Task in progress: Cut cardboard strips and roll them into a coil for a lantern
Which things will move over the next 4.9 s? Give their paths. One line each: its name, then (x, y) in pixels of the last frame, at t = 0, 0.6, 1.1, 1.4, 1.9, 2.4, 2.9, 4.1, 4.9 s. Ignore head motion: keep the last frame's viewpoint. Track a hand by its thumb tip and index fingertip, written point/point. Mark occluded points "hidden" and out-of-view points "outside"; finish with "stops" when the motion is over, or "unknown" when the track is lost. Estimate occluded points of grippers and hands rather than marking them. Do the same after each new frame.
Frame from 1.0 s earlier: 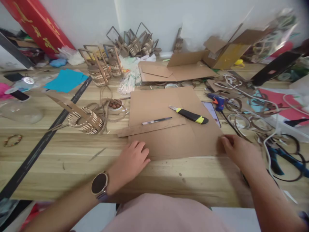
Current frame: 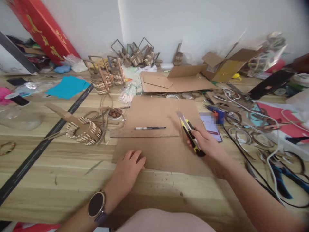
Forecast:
black and yellow utility knife: (190, 134) (196, 177) (207, 190) (190, 165) (182, 165) hidden hidden (188, 167) (192, 169)
left hand: (139, 165)/(143, 161) (138, 159)/(141, 155) (139, 157)/(141, 155) (161, 145)/(162, 138) (170, 153)/(172, 141) stops
right hand: (190, 130)/(183, 133) (186, 166)/(185, 168) (198, 186)/(184, 168) (179, 166)/(180, 165) (176, 166)/(175, 162) (188, 166)/(173, 161) (190, 165)/(174, 162) (196, 167)/(185, 168) (203, 168)/(187, 167)

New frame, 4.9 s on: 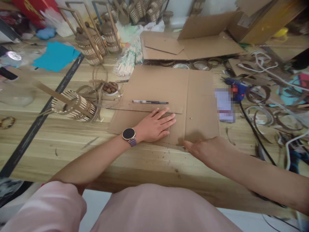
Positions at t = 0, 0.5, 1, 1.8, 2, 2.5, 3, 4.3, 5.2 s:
black and yellow utility knife: (192, 148) (199, 150) (200, 149) (211, 154) (212, 155) (223, 158) (230, 160) (203, 152) (187, 146)
left hand: (169, 133)/(175, 121) (169, 132)/(174, 120) (193, 137)/(198, 124) unknown
right hand: (205, 149)/(187, 146) (211, 150)/(196, 149) (199, 146)/(192, 143) (225, 153)/(208, 153) (226, 153)/(208, 152) (237, 156)/(218, 155) (232, 157)/(229, 158) (196, 149)/(199, 150) (194, 146)/(182, 144)

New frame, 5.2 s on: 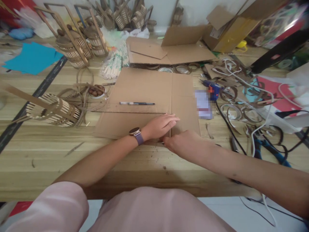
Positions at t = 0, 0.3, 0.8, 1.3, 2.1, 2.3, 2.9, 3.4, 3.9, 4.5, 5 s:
black and yellow utility knife: (174, 144) (186, 147) (209, 152) (214, 153) (218, 154) (221, 153) (219, 139) (170, 147) (156, 145) (157, 144) (162, 144)
large flat cardboard sheet: (151, 108) (151, 108) (151, 108) (151, 108) (151, 108) (151, 108) (159, 112) (163, 113) (161, 110) stops
left hand: (175, 122)/(180, 121) (171, 125)/(179, 121) (170, 125)/(179, 122) (170, 125)/(178, 122) (170, 125)/(179, 123) (170, 125)/(179, 122) (162, 124)/(171, 120) (142, 132)/(144, 120) stops
right hand: (180, 143)/(170, 142) (192, 144)/(184, 147) (215, 148)/(202, 148) (211, 151)/(215, 155) (214, 153)/(217, 156) (218, 152)/(218, 153) (210, 142)/(208, 139) (164, 148)/(166, 147) (154, 146)/(154, 146) (165, 145)/(150, 144) (169, 148)/(155, 147)

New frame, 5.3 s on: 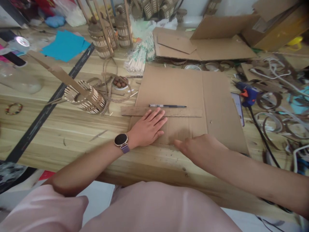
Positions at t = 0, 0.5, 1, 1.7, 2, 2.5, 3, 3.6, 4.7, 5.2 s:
black and yellow utility knife: (186, 146) (195, 149) (221, 152) (177, 145) (176, 145) (204, 151) (221, 145) (170, 146) (170, 144) (177, 146)
left hand: (164, 132)/(166, 119) (164, 132)/(166, 119) (163, 131)/(166, 119) (163, 131)/(166, 119) (163, 131)/(166, 119) (163, 131)/(166, 119) (167, 130)/(167, 120) (156, 128)/(159, 117) (158, 132)/(164, 123) (158, 132)/(165, 124)
right hand: (198, 150)/(180, 147) (213, 152)/(188, 146) (213, 152)/(214, 153) (176, 145)/(175, 146) (183, 146)/(171, 145) (213, 152)/(195, 147) (214, 143)/(206, 141) (164, 146)/(166, 144) (171, 145)/(160, 145) (184, 149)/(170, 148)

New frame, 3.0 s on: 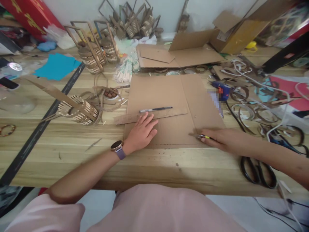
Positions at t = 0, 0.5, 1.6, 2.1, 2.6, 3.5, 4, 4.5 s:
black and yellow utility knife: (207, 137) (162, 145) (161, 143) (168, 144) (181, 143) (161, 144) (178, 144) (176, 147)
left hand: (157, 130)/(157, 122) (147, 130)/(149, 120) (150, 133)/(154, 125) stops
right hand: (199, 136)/(195, 136) (157, 145)/(158, 144) (162, 143)/(153, 146) (175, 146)/(163, 147) (187, 142)/(177, 143) (164, 144)/(157, 145) (186, 144)/(171, 143) (173, 147)/(176, 147)

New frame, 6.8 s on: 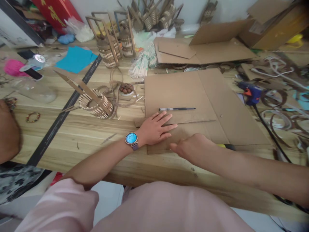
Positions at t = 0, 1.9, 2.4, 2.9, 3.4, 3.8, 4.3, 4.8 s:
black and yellow utility knife: (193, 148) (197, 147) (183, 145) (168, 143) (166, 145) (166, 144) (180, 145) (196, 145)
right hand: (190, 150)/(177, 150) (188, 147)/(188, 145) (176, 146)/(180, 144) (163, 145)/(167, 143) (165, 143)/(167, 146) (170, 144)/(165, 145) unknown

